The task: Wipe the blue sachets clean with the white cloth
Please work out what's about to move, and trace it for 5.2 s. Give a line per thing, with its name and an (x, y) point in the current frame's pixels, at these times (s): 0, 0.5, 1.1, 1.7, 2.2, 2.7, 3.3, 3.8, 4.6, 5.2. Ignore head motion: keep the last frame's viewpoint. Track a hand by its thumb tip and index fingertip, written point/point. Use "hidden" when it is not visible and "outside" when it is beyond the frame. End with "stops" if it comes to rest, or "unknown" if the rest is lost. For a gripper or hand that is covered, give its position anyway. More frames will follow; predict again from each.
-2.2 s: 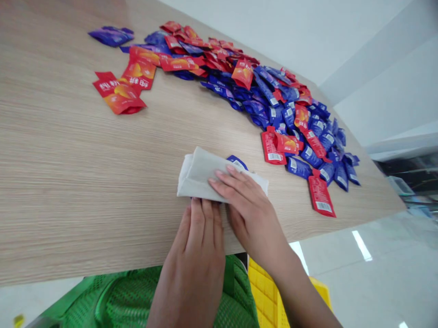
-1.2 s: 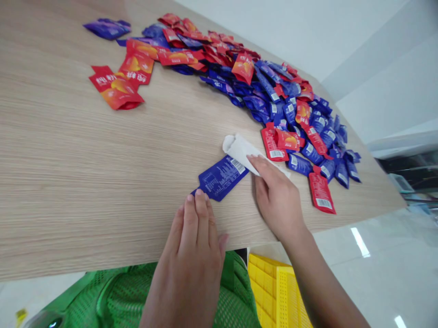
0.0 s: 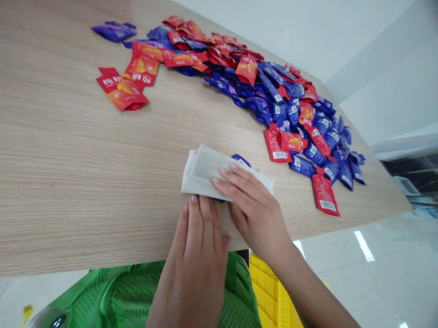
white cloth: (222, 175) (224, 171) (242, 165) (238, 167) (251, 158) (252, 154) (253, 154) (244, 157) (236, 170) (220, 181)
blue sachet: (234, 168) (220, 188) (223, 183) (222, 185) (225, 181) (226, 180) (227, 180) (225, 181) (218, 193) (236, 165)
right hand: (235, 196)/(212, 182) (252, 195)/(231, 174) (264, 185)/(248, 165) (259, 188)/(240, 170) (270, 175)/(255, 160) (262, 173)/(245, 159) (263, 171)/(247, 158) (257, 173)/(240, 161) (251, 189)/(230, 173) (241, 200)/(216, 185)

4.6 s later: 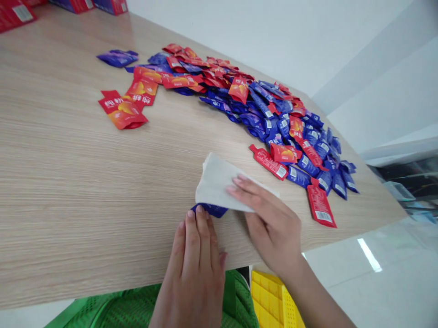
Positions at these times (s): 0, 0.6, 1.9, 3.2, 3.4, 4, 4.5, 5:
white cloth: (231, 185) (215, 196) (232, 175) (228, 181) (213, 194) (238, 170) (231, 174) (254, 167)
blue sachet: (214, 208) (231, 179) (219, 198) (216, 203) (227, 173) (220, 195) (219, 199) (228, 189)
left hand: (216, 254)/(210, 218) (216, 253)/(210, 219) (219, 255)/(211, 218) (221, 253)/(212, 220) (219, 250)/(211, 219) (220, 250)/(210, 217) (220, 253)/(212, 218) (215, 208)/(217, 187)
right hand: (246, 203)/(225, 188) (236, 215)/(211, 201) (244, 192)/(225, 179) (253, 199)/(235, 181) (237, 204)/(213, 191) (252, 188)/(235, 174) (246, 191)/(226, 177) (273, 181)/(267, 170)

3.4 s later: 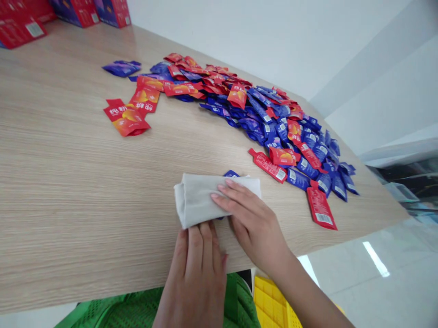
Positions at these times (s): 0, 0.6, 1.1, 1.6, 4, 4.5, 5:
white cloth: (216, 198) (239, 174) (232, 178) (254, 171) (248, 183) stops
blue sachet: (229, 177) (221, 199) (220, 202) (229, 192) outside stops
blue sachet: (298, 179) (298, 179) (298, 179) (298, 179) (296, 178) (304, 168) (250, 165)
left hand: (221, 253)/(213, 222) (222, 253)/(212, 220) (222, 256)/(214, 221) (217, 211)/(219, 191) unknown
right hand: (238, 207)/(215, 194) (253, 192)/(236, 178) (247, 195)/(227, 180) (273, 185)/(268, 173) (295, 185)/(289, 169) (306, 169)/(298, 164) (260, 167)/(251, 159)

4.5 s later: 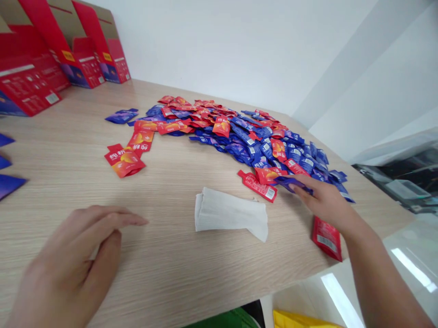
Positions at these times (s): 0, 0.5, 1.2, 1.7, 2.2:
white cloth: (231, 213) (231, 213) (227, 214) (244, 194) (226, 207)
blue sachet: (293, 183) (236, 193) (189, 234) (206, 253) (209, 247)
right hand: (294, 185)/(286, 180) (243, 194)/(235, 187) (224, 220)/(222, 200) (257, 209)/(248, 194) (247, 219)/(236, 202)

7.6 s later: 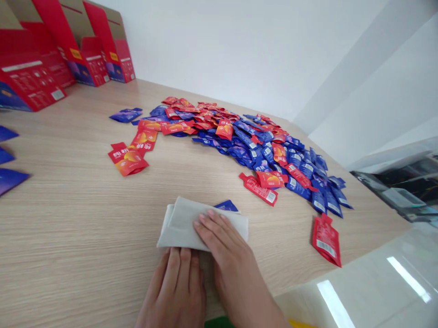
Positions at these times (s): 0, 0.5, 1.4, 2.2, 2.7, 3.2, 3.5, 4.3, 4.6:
white cloth: (201, 226) (221, 214) (246, 205) (238, 212) (247, 205) (249, 205) (204, 223) (245, 204) (206, 220)
blue sachet: (224, 208) (205, 234) (213, 223) (211, 225) (213, 222) (212, 221) (224, 205) (212, 221) (224, 202)
left hand: (193, 283)/(195, 256) (199, 281)/(196, 246) (200, 279)/(196, 243) (201, 280)/(196, 244) (202, 282)/(198, 245) (197, 283)/(197, 245) (195, 286)/(194, 252) (199, 283)/(196, 245) (199, 286)/(195, 250)
right hand: (223, 252)/(191, 224) (236, 242)/(214, 216) (255, 231)/(236, 203) (251, 235)/(233, 211) (262, 230)/(246, 206) (256, 229)/(239, 204) (225, 249)/(193, 226) (256, 227)/(240, 204) (227, 245)/(195, 222)

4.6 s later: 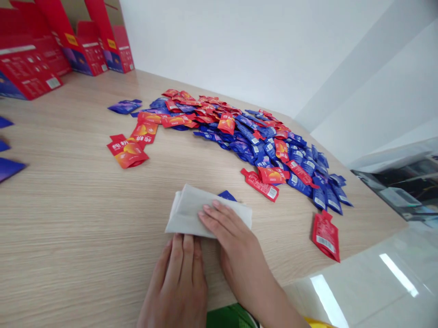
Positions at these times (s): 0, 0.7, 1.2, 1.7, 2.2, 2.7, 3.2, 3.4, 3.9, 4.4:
white cloth: (207, 214) (249, 204) (270, 207) (266, 210) (263, 210) (261, 209) (214, 212) (211, 213) (203, 213) (234, 200)
blue sachet: (225, 197) (218, 214) (212, 208) (213, 215) (216, 216) (215, 217) (233, 203) (233, 204) (232, 207) (210, 218)
left hand: (199, 279)/(196, 243) (199, 234)/(203, 216) (194, 220)/(199, 223) (191, 229)/(196, 210) (185, 243)/(205, 220) (199, 267)/(202, 232) (199, 273)/(203, 236) (202, 278)/(206, 238) (199, 279)/(202, 241) (195, 274)/(205, 237)
right hand: (228, 239)/(196, 216) (271, 217)/(261, 201) (280, 214)/(286, 197) (275, 214)/(283, 199) (275, 216)/(280, 202) (276, 215)/(277, 199) (228, 237)/(207, 221) (222, 238)/(208, 219) (200, 233)/(192, 218) (227, 214)/(223, 197)

